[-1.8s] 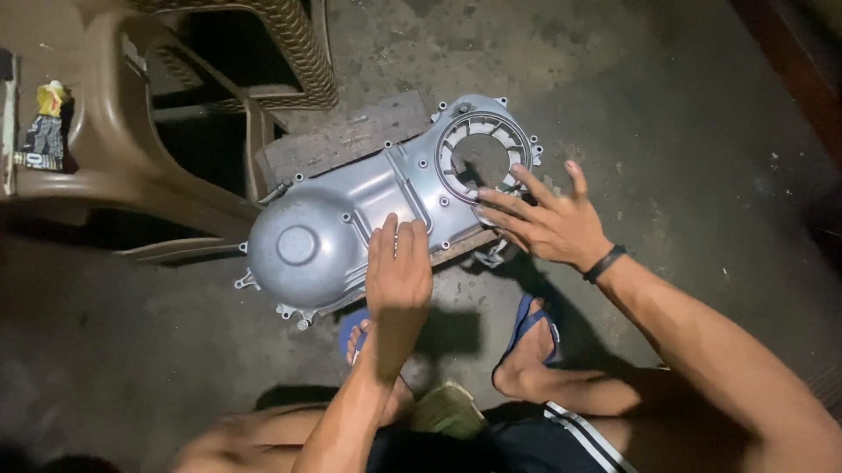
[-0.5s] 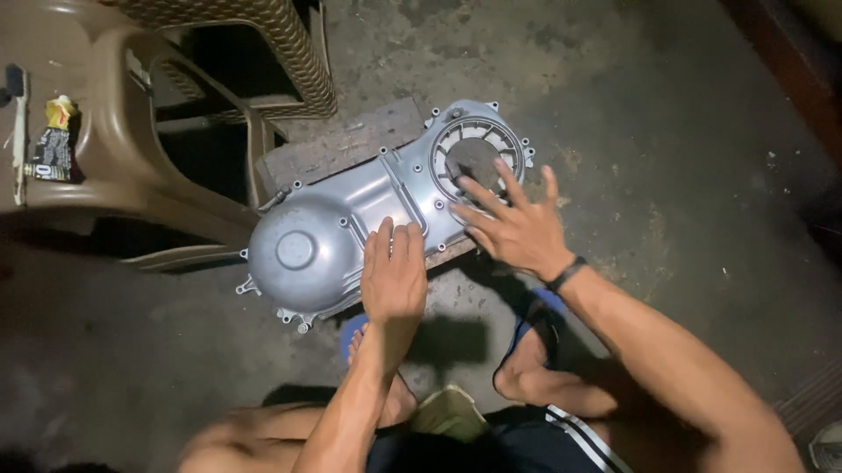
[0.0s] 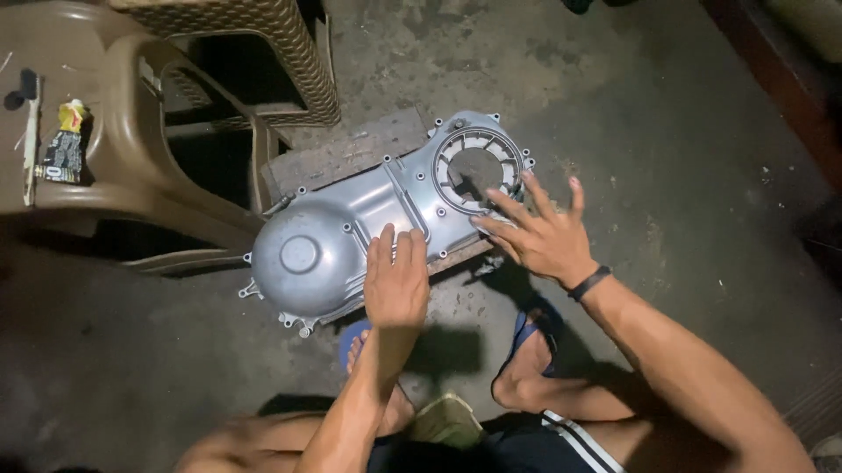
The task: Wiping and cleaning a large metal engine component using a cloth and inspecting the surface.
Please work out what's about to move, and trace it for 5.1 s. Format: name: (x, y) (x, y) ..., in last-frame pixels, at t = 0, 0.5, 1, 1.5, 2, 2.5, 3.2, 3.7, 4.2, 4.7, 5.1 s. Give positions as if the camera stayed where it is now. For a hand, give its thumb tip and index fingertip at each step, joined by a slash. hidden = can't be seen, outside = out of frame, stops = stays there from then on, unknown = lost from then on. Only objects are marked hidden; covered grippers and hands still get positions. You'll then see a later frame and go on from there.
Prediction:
stained white cloth: hidden hidden hidden (511, 227) (510, 229) (510, 231) (441, 280) (427, 304) (439, 314) (429, 330) (432, 326)
left hand: (413, 256)/(415, 231) (413, 256)/(417, 231) (416, 255)/(416, 232) (413, 256)/(415, 232) (410, 257)/(414, 233) (411, 260)/(415, 235) (463, 290)/(434, 236) (397, 249)/(421, 252) (401, 251)/(462, 268) (394, 256)/(435, 282) (392, 271)/(419, 286)
right hand: (491, 232)/(476, 215) (459, 229)/(443, 207) (486, 240)/(476, 221) (444, 261)/(433, 239) (454, 242)/(441, 219) (461, 253)/(446, 235) (468, 302)/(440, 242) (483, 316)/(428, 304) (515, 287)/(439, 265) (512, 320)/(415, 301) (480, 288)/(465, 265)

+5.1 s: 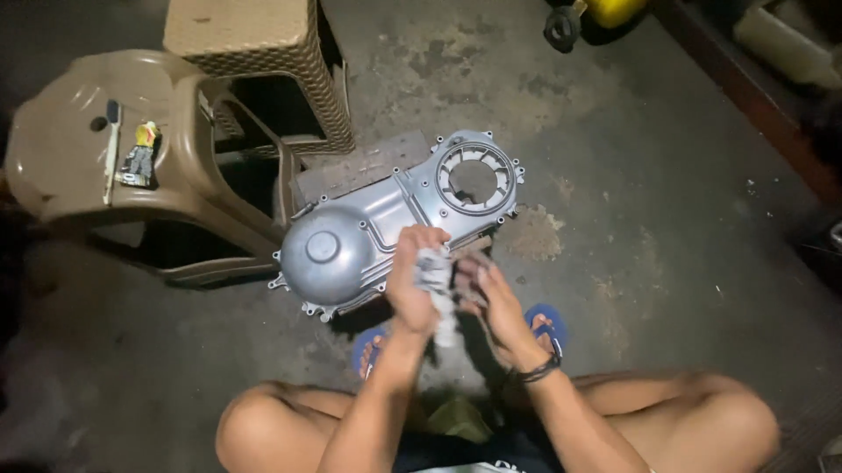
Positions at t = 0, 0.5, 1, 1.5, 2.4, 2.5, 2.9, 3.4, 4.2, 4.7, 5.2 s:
silver metal engine cover: (393, 222) (393, 222) (393, 222) (393, 222) (393, 222) (393, 222) (392, 222) (400, 240) (394, 225) stops
stained white cloth: (437, 285) (485, 289) (510, 286) (508, 269) (498, 277) (490, 267) (481, 278) (489, 251) (466, 236) (460, 229) (464, 243)
left hand: (403, 239)/(426, 253) (473, 258)/(471, 266) (520, 310)/(494, 268) (488, 267)/(480, 274) (423, 250)/(412, 230) (425, 251)/(412, 231) (424, 251)/(410, 240) (444, 265)/(425, 257) (437, 231)/(423, 217) stops
right hand: (479, 270)/(467, 254) (484, 314)/(475, 295) (529, 273)/(531, 283) (532, 274)/(532, 288) (494, 225)/(502, 226) (484, 231)/(494, 225) (482, 221)/(491, 218) (488, 210)/(496, 198) (457, 184)/(466, 174) (450, 183)/(458, 174) (455, 187)/(463, 165)

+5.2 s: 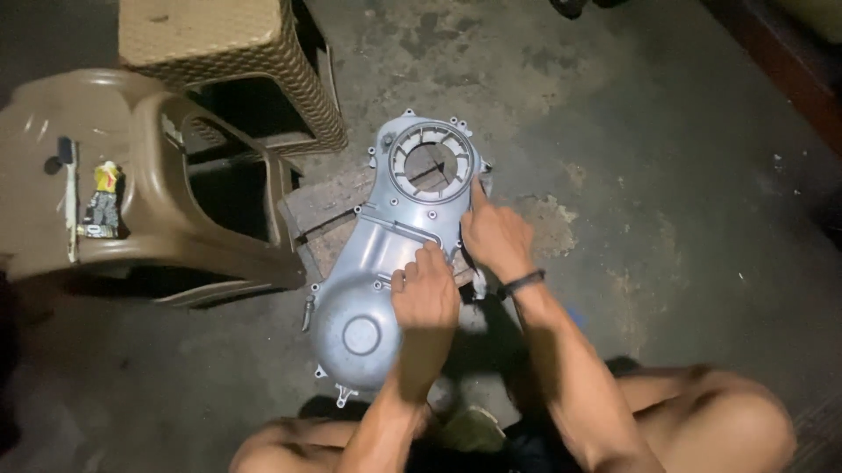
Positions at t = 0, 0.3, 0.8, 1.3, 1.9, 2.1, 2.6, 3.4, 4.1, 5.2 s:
stained white cloth: (478, 276) (487, 256) (492, 244) (483, 261) (507, 248) (501, 223) (499, 216) (491, 167) (494, 168) (518, 157)
right hand: (464, 216)/(472, 184) (476, 192)/(478, 167) (480, 180)/(477, 170) (476, 214)/(478, 176) (518, 195)/(524, 173) (502, 180)/(508, 172) (490, 171)/(501, 169) (492, 163)/(502, 147) (493, 167)/(503, 173) (523, 162)/(526, 157)

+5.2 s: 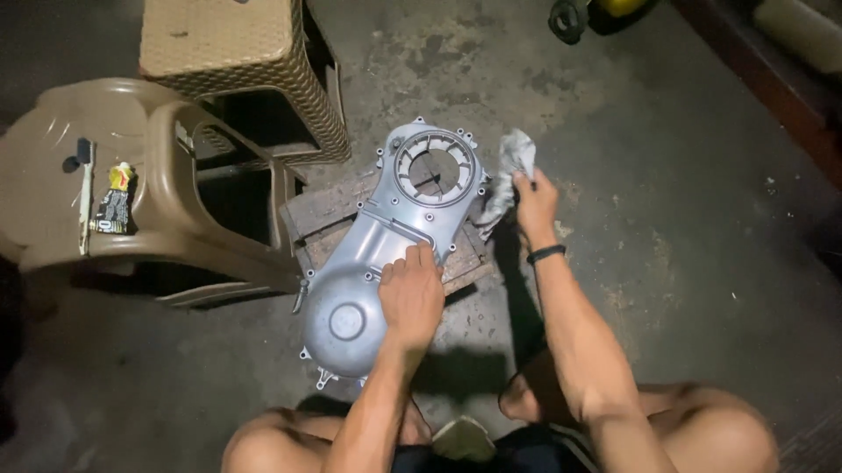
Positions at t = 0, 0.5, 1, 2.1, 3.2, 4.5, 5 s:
stained white cloth: (510, 171) (496, 204) (484, 191) (470, 234) (462, 226) (555, 233) (478, 247)
left hand: (439, 268)/(421, 249) (437, 269)/(422, 253) (437, 266)/(421, 247) (430, 268)/(420, 249) (428, 265)/(423, 248) (368, 288)/(355, 256) (382, 280)/(385, 271)
right hand: (515, 175)/(518, 171) (487, 205)/(501, 211) (478, 198)/(482, 186) (470, 268)/(462, 253) (448, 269)/(445, 244) (588, 198)/(598, 200) (455, 208)/(459, 199)

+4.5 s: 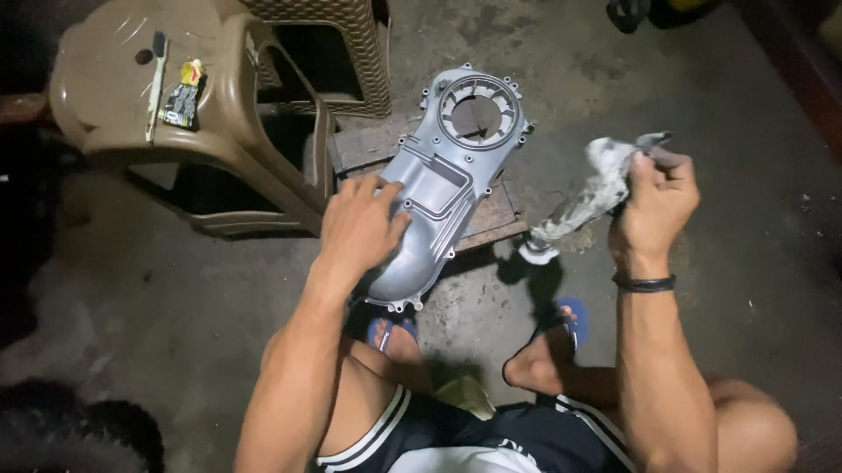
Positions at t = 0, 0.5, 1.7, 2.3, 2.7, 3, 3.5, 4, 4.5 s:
silver metal engine cover: (432, 188) (429, 183) (425, 177) (427, 174) (428, 176) (426, 179) (430, 177) (426, 178) (426, 170)
stained white cloth: (599, 188) (516, 199) (484, 188) (495, 179) (502, 174) (495, 179) (516, 145) (511, 143) (516, 127)
left hand: (409, 215)/(399, 184) (421, 213)/(424, 206) (427, 200)/(427, 212) (425, 200)/(428, 209) (430, 204)/(435, 211) (427, 205)/(435, 210) (430, 209)/(436, 212) (438, 200)/(440, 204) (440, 208)/(440, 207)
right hand: (638, 155)/(649, 157) (499, 157)/(504, 150) (489, 207)/(480, 199) (500, 203)/(491, 195) (507, 178)/(508, 183) (499, 192)/(498, 193) (515, 164)/(513, 149) (494, 171)/(501, 143) (502, 147)/(511, 126)

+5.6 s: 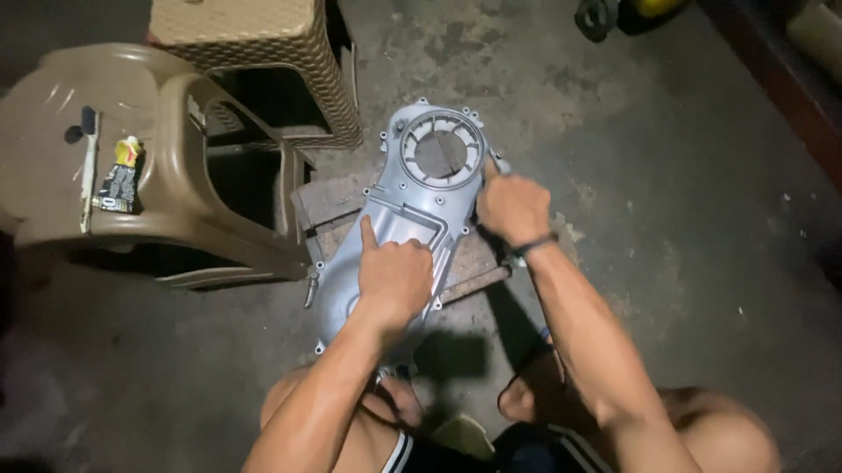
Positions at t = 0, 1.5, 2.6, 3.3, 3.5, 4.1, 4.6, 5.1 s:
silver metal engine cover: (401, 230) (398, 238) (397, 246) (395, 253) (396, 253) (398, 251) (397, 251) (397, 241)
stained white cloth: (497, 167) (495, 167) (489, 174) (491, 160) (493, 176) (495, 164) (495, 183) (491, 205)
right hand: (485, 191)/(491, 191) (495, 189)/(501, 195) (480, 193)/(491, 210) (491, 179)/(496, 188) (485, 196)/(489, 189) (490, 185)/(499, 193) (489, 205)/(495, 176) (488, 215)/(490, 202)

